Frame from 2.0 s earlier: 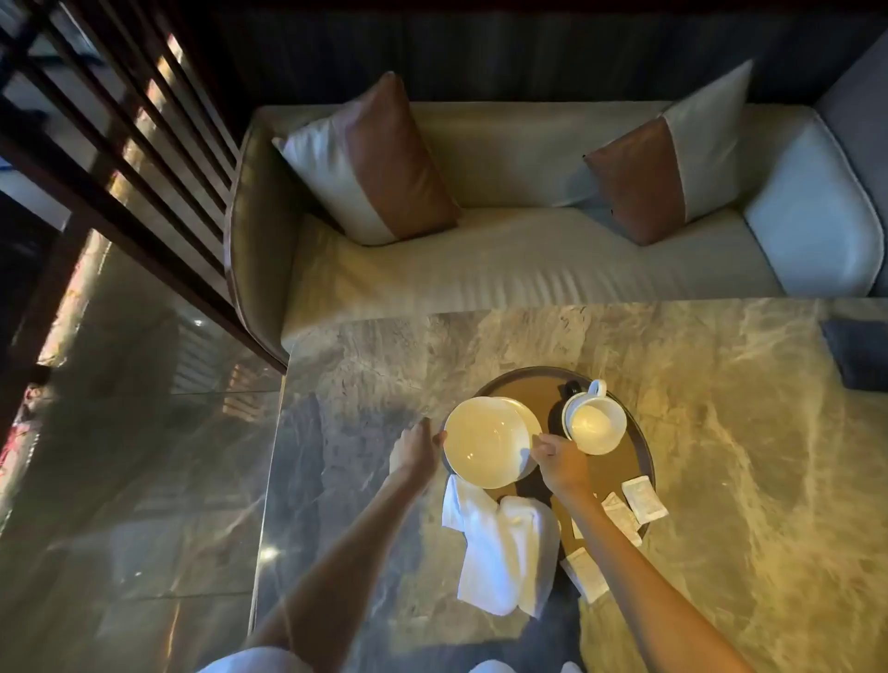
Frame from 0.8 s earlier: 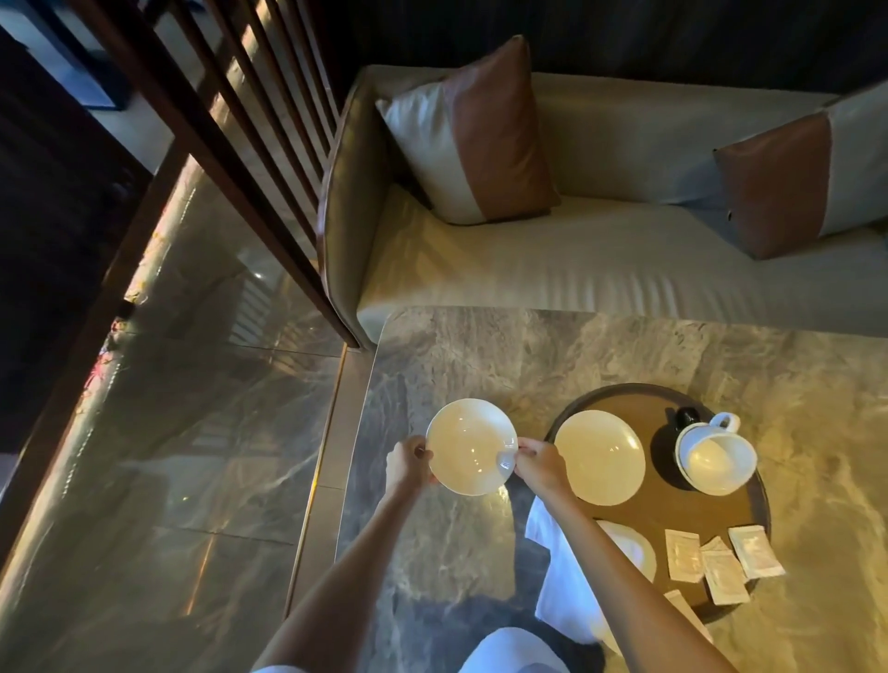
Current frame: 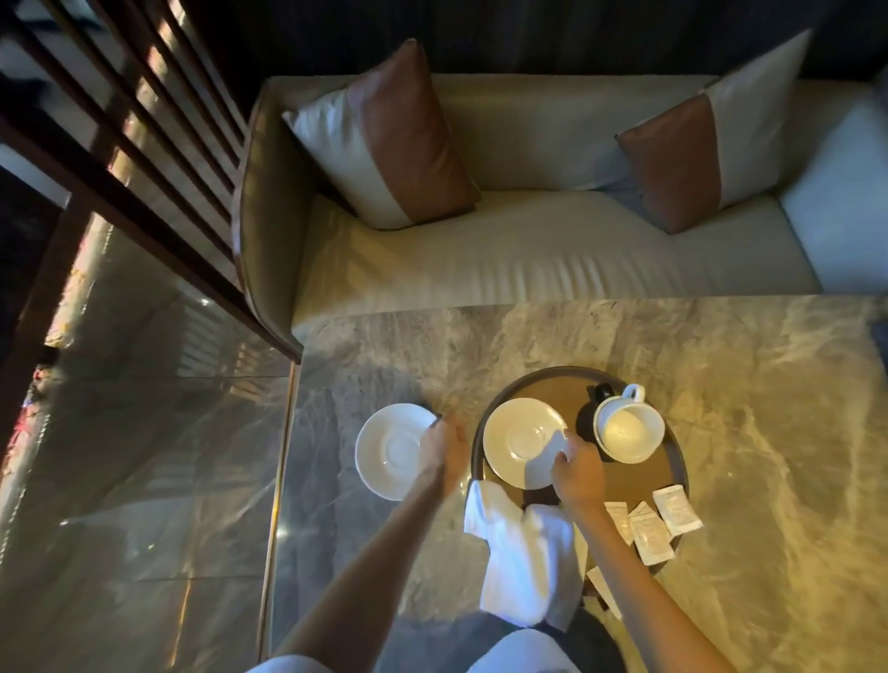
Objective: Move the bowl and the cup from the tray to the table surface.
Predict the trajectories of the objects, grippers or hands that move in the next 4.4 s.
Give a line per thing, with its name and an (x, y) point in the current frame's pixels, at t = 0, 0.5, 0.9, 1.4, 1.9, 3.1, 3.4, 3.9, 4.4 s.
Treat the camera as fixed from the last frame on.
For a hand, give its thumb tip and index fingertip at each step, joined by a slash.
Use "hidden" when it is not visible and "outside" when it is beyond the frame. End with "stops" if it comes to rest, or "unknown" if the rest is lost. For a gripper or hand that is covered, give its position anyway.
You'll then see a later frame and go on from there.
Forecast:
white saucer: (526, 443) (526, 444) (527, 447) (523, 449) (423, 541) (415, 569) stops
left hand: (451, 430)/(459, 440) (487, 451)/(480, 436) (498, 455)/(478, 432) (485, 460)/(483, 446) (372, 578)/(377, 556) (362, 579)/(359, 565) (393, 515)/(397, 502) (603, 419)/(588, 419) (614, 418)/(605, 410)
right hand: (561, 455)/(561, 437) (568, 463)/(554, 445) (562, 468)/(567, 453) (564, 469)/(563, 452) (470, 558)/(457, 543) (464, 579)/(449, 568) (511, 558)/(501, 544) (669, 434)/(668, 419) (657, 432)/(648, 415)

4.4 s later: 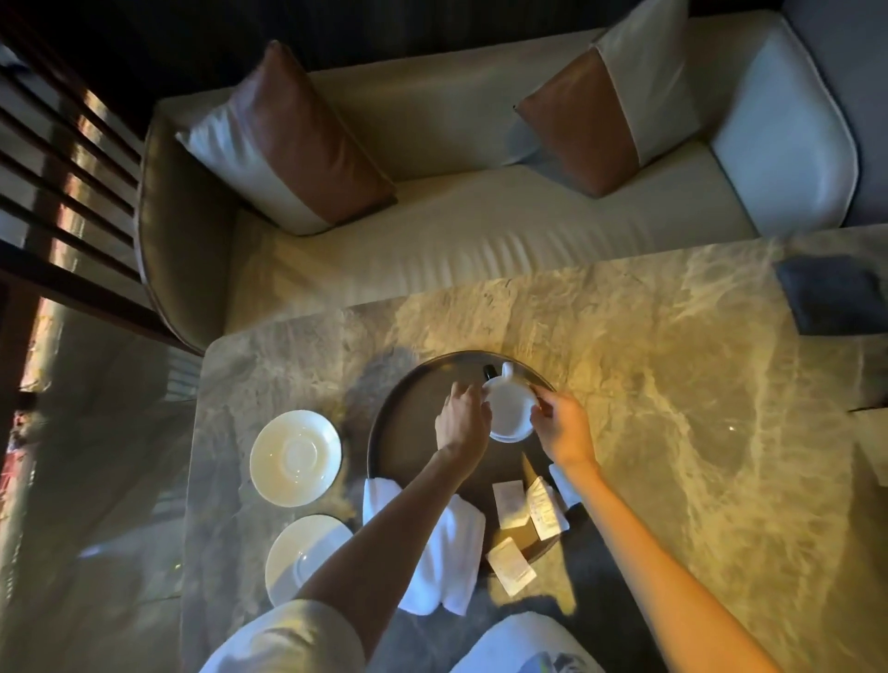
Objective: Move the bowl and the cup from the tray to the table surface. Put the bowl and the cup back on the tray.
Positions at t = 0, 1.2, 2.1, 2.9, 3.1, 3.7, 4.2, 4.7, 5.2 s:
white cup: (508, 409) (307, 591) (304, 576) stops
black cup with white inside: (490, 382) (490, 382) (490, 382) (490, 382) (490, 382) (490, 382) (490, 382) (507, 409) (450, 385)
left hand: (484, 401)/(481, 393) (281, 604)/(282, 580) (280, 583)/(285, 563) (281, 592)/(289, 569) (280, 592)/(289, 570) (278, 592)/(279, 569) (363, 455)/(374, 457) (492, 428)/(483, 405) (433, 406)/(428, 379)
right hand: (530, 409)/(525, 392) (321, 585)/(320, 566) (322, 573)/(316, 563) (323, 579)/(322, 566) (325, 581)/(325, 567) (320, 583)/(319, 577) (496, 445)/(484, 446) (526, 424)/(531, 396) (467, 408)/(476, 379)

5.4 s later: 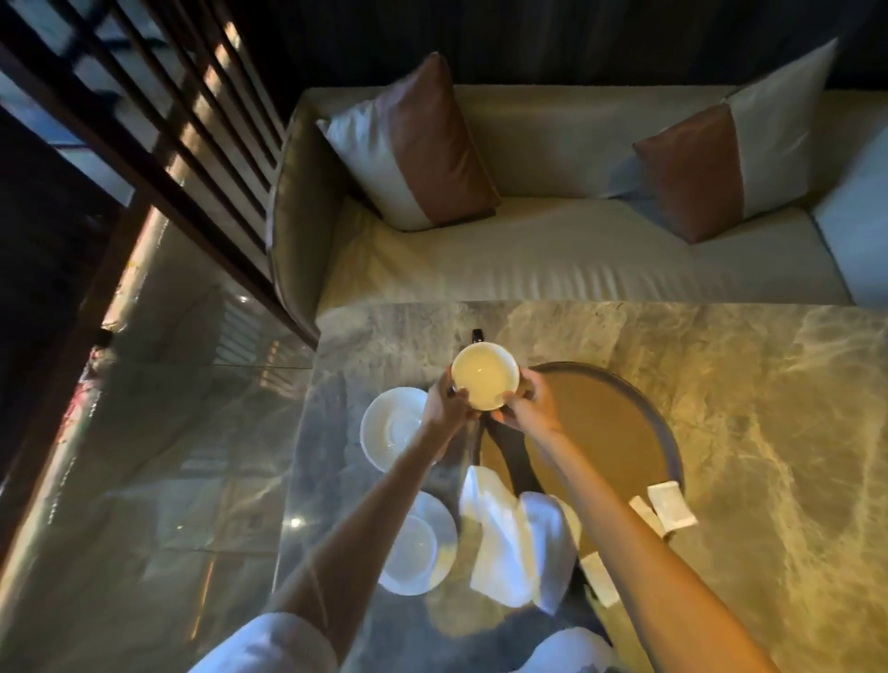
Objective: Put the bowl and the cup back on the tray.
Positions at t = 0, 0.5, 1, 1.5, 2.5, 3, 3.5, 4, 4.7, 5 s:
white saucer: (397, 427) (397, 427) (397, 427) (397, 427) (397, 427) (403, 432) (447, 396) (537, 435) (527, 437) (527, 437)
black cup with white inside: (484, 376) (401, 423) (400, 430) (400, 430) (397, 432) (400, 429) (447, 392) (540, 431) (531, 433) (531, 433)
left hand: (472, 392)/(461, 372) (383, 438)/(379, 409) (377, 447)/(373, 416) (378, 446)/(375, 419) (357, 456)/(355, 470) (378, 429)/(373, 429) (420, 395)/(414, 395) (517, 433)/(513, 434) (509, 436)/(506, 441) (508, 435)/(505, 436)
right hand: (501, 397)/(512, 373) (412, 450)/(430, 422) (410, 455)/(429, 425) (410, 455)/(429, 425) (456, 452)/(456, 453) (420, 423)/(432, 419) (474, 390)/(476, 384) (569, 429)/(568, 424) (556, 428)/(562, 421) (556, 428)/(563, 422)

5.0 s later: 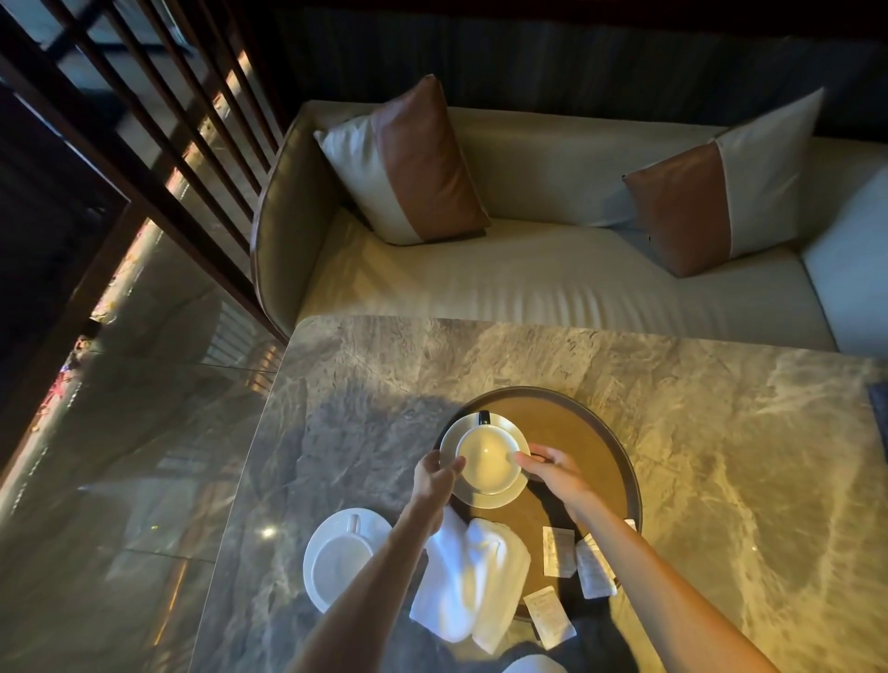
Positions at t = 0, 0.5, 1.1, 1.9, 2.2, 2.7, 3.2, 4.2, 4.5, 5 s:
white saucer: (347, 559) (347, 559) (347, 559) (343, 569) (345, 567) (337, 594) (497, 578) (578, 467) stops
white cup: (341, 566) (341, 566) (341, 566) (337, 571) (340, 571) (330, 602) (500, 586) (584, 467) stops
left hand: (463, 458)/(461, 459) (463, 459)/(459, 457) (376, 468)/(383, 459) (297, 577)/(304, 577) (299, 579)/(312, 574) (288, 615)/(300, 606) (480, 600)/(470, 598) (572, 456)/(536, 444) (569, 464)/(547, 463) (571, 472)/(558, 469)
right hand: (512, 455)/(523, 449) (511, 454)/(524, 448) (516, 468)/(511, 457) (360, 577)/(388, 551) (362, 576)/(380, 555) (353, 609)/(363, 602) (533, 603)/(536, 591) (614, 473)/(625, 460) (612, 475)/(621, 467) (613, 478)/(612, 468)

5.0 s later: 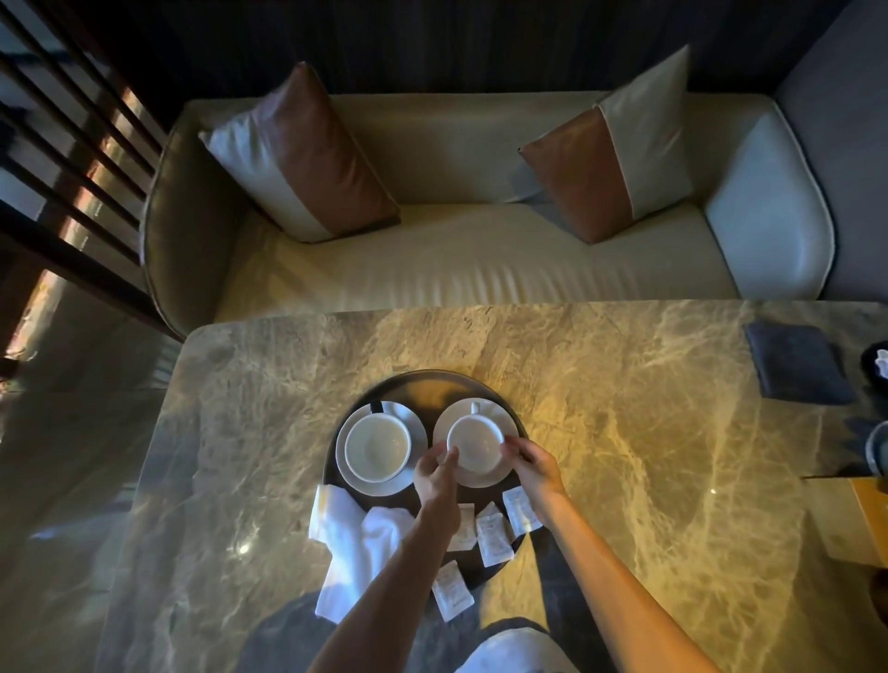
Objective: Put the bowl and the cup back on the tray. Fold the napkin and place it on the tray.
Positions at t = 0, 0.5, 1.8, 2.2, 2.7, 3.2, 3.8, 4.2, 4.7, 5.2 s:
white cloth napkin: (359, 548) (359, 548) (359, 548) (361, 561) (355, 557) (216, 605) outside outside outside outside
left hand: (458, 449)/(450, 447) (462, 446)/(451, 445) (371, 522)/(381, 530) (334, 583)/(327, 576) (334, 554)/(327, 551) (150, 547)/(164, 540) outside outside unknown
right hand: (501, 448)/(500, 439) (503, 444)/(504, 436) (476, 500)/(475, 503) (384, 586)/(395, 557) (329, 629)/(343, 581) (178, 553)/(191, 523) outside unknown

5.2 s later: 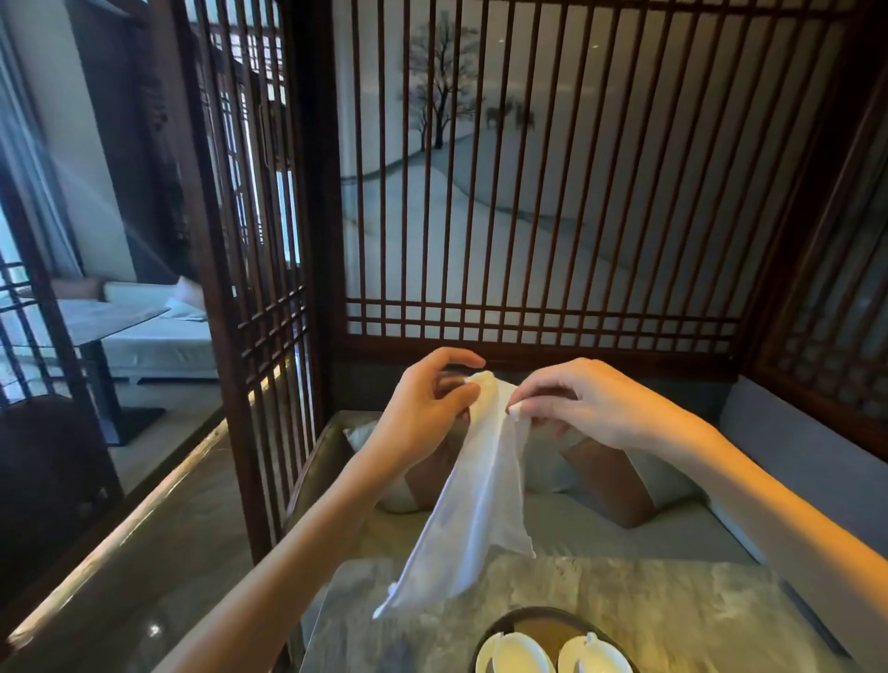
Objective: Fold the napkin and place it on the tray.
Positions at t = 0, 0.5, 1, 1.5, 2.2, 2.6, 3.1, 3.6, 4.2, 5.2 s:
white cloth napkin: (469, 500) (487, 522) (481, 497) (473, 485) (507, 484) (525, 456) (550, 457) (501, 434) (488, 515) (478, 534)
left hand: (479, 383)/(483, 361) (471, 386)/(483, 378) (478, 386)/(484, 366) (464, 380)/(471, 366) (483, 510)/(485, 506) (446, 487)/(454, 474) (450, 489)/(455, 479) (375, 399)/(387, 388) (476, 450)/(478, 448) (466, 469)/(476, 470)
right hand: (517, 406)/(502, 407) (482, 391)/(488, 384) (498, 415)/(503, 408) (525, 417)/(520, 358) (509, 338)/(505, 338) (568, 330)/(563, 334) (606, 333)/(599, 338) (627, 378)/(618, 377) (510, 463)/(509, 455) (485, 482)/(484, 469)

